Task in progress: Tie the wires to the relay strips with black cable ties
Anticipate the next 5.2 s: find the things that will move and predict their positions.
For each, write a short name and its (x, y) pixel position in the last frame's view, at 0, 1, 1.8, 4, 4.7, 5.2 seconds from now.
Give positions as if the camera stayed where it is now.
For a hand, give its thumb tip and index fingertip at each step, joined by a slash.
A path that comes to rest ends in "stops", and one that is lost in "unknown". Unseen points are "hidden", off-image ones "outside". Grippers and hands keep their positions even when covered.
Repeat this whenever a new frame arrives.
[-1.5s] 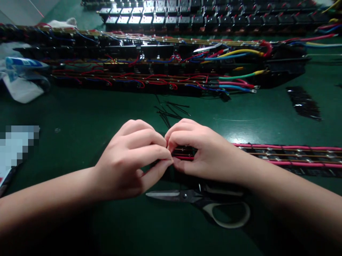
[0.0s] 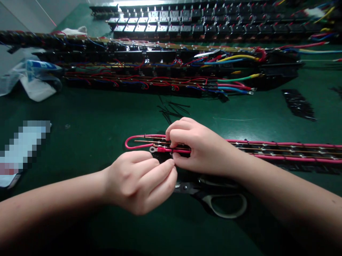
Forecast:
scissors with black and grey handles: (200, 191) (200, 191) (200, 191) (271, 196) (274, 189) (276, 184)
left hand: (170, 178)/(174, 173) (170, 177)/(174, 172) (171, 173)/(174, 169) (174, 173)/(174, 171) stops
right hand: (175, 151)/(176, 154) (174, 149)/(174, 155) (175, 151)/(173, 154) (259, 179)/(258, 177) unknown

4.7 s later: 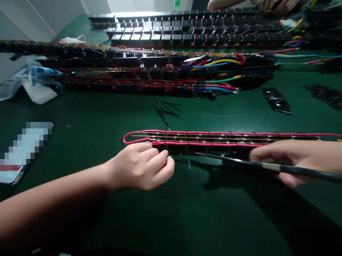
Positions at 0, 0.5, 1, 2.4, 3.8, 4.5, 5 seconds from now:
scissors with black and grey handles: (251, 169) (252, 163) (252, 162) (248, 161) (227, 167) (223, 164) (224, 164)
black cable tie tails: (166, 149) (167, 149) (190, 158) (188, 157) (166, 155) stops
left hand: (169, 161)/(169, 161) (168, 162)/(170, 161) (190, 169)/(192, 167) (188, 166)/(188, 167) (170, 177)/(171, 173) (171, 171)/(172, 170) (172, 168)/(171, 168)

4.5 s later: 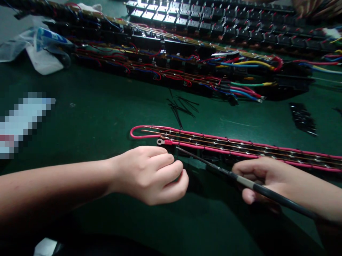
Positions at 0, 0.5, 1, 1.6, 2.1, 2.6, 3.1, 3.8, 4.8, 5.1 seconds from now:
scissors with black and grey handles: (240, 179) (240, 178) (240, 180) (213, 182) (210, 182) stops
black cable tie tails: (176, 156) (177, 155) (178, 157) (182, 171) (188, 187) (180, 210) (191, 216) (190, 195) (192, 176) (193, 177)
left hand: (181, 177)/(182, 175) (183, 174)/(182, 172) (180, 171)/(180, 172) (178, 183)/(178, 183) (183, 218)/(184, 211) outside/(181, 246) (170, 255)/(178, 221) (177, 248)/(187, 231) (179, 176)/(180, 176) (178, 180)/(180, 178)
right hand: (231, 200)/(241, 192) (229, 191)/(244, 190) (230, 198)/(241, 198) (230, 190)/(228, 188) (183, 196)/(188, 197) (179, 216)/(183, 209) (181, 219)/(181, 217) (193, 197)/(187, 198) (202, 180)/(200, 180) (201, 179)/(196, 178)

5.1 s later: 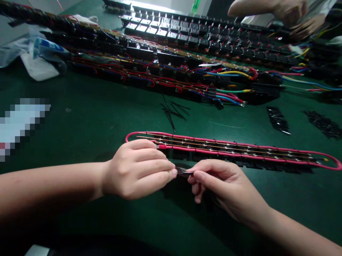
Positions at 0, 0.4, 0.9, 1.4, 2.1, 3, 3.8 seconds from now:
short relay strip with red wire loop: (227, 151) (227, 151) (227, 151) (227, 151) (227, 151) (229, 147) (221, 144)
black cable tie tails: (184, 173) (186, 178) (184, 186) (272, 114) (321, 113) hidden hidden
left hand: (171, 175)/(173, 174) (176, 178)/(178, 181) (175, 200)/(178, 200) (174, 199)/(186, 201) (177, 195)/(184, 194) (164, 146)/(158, 131) (156, 134)/(158, 123)
right hand: (192, 173)/(188, 173) (191, 176)/(185, 176) (189, 180)/(186, 180) (275, 116)/(276, 119) (320, 110)/(318, 111) (231, 159)/(222, 141) (257, 162)/(255, 151)

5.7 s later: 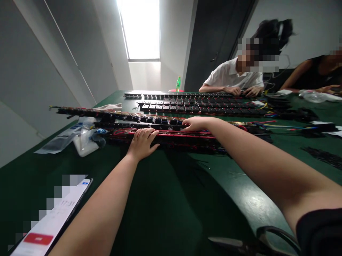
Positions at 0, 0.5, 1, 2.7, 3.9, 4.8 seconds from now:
long relay strip with multicoloured wires: (179, 128) (177, 126) (179, 126) (225, 211) (205, 208) (234, 220)
right hand: (182, 129)/(181, 126) (180, 123)/(179, 121) (181, 126)/(181, 121) (275, 213)/(270, 204) (248, 225)/(246, 206) (264, 221)/(254, 210)

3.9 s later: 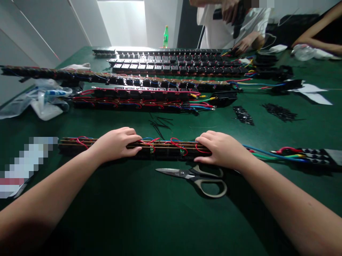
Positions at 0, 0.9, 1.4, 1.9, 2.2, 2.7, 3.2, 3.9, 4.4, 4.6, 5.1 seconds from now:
long relay strip with multicoloured wires: (160, 149) (178, 152) (198, 151) (224, 151) (224, 152) (221, 152) (218, 151) (215, 152) (225, 154) stops
left hand: (140, 146)/(141, 141) (140, 158)/(142, 139) (133, 153)/(133, 142) (150, 156)/(150, 142) (150, 157)/(155, 143) (150, 159)/(154, 149) (149, 159)/(153, 149) (148, 159)/(153, 148) (141, 134)/(144, 135) (147, 122)/(150, 120) (148, 121)/(153, 118)
right hand: (194, 158)/(198, 147) (204, 154)/(200, 148) (198, 150)/(193, 140) (179, 155)/(174, 140) (179, 156)/(177, 148) (183, 159)/(180, 153) stops

